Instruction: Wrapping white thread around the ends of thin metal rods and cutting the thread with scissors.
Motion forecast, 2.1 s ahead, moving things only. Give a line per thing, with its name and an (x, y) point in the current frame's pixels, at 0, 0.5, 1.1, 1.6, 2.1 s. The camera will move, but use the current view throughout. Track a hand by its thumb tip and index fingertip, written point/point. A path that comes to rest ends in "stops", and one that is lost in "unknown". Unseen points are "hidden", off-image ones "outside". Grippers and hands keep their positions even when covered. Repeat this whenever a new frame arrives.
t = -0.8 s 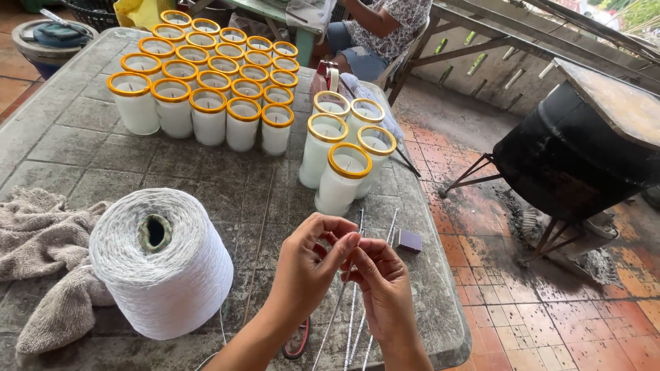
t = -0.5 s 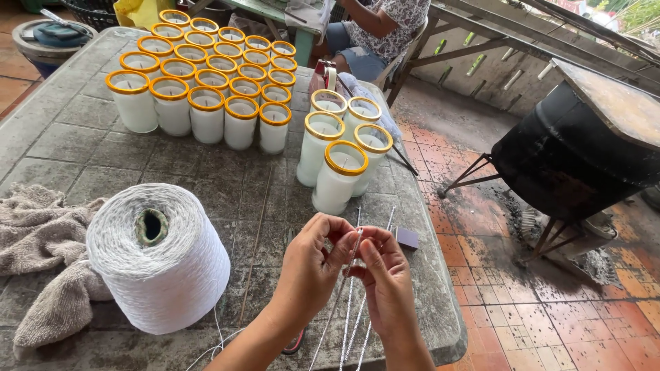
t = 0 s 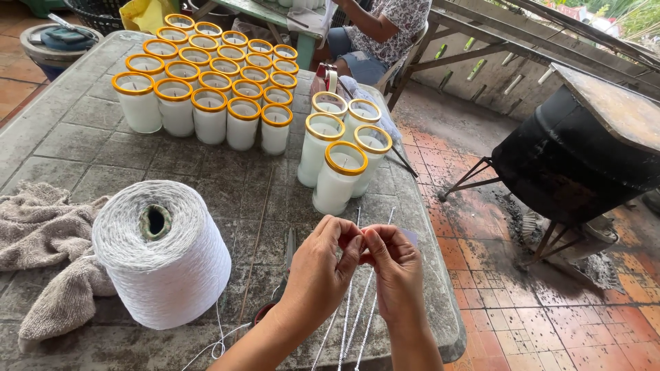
thin metal rod wrapped in white thread: (339, 302) (342, 303) (342, 302) (343, 302) (351, 288)
left hand: (360, 238)/(356, 240) (362, 237)/(357, 236) (358, 240)/(354, 238) (350, 241)/(353, 242) (347, 330)/(347, 327)
right hand: (369, 235)/(365, 235) (371, 237)/(367, 235) (366, 240)/(362, 236) (368, 239)/(365, 236) (381, 223)/(380, 221)

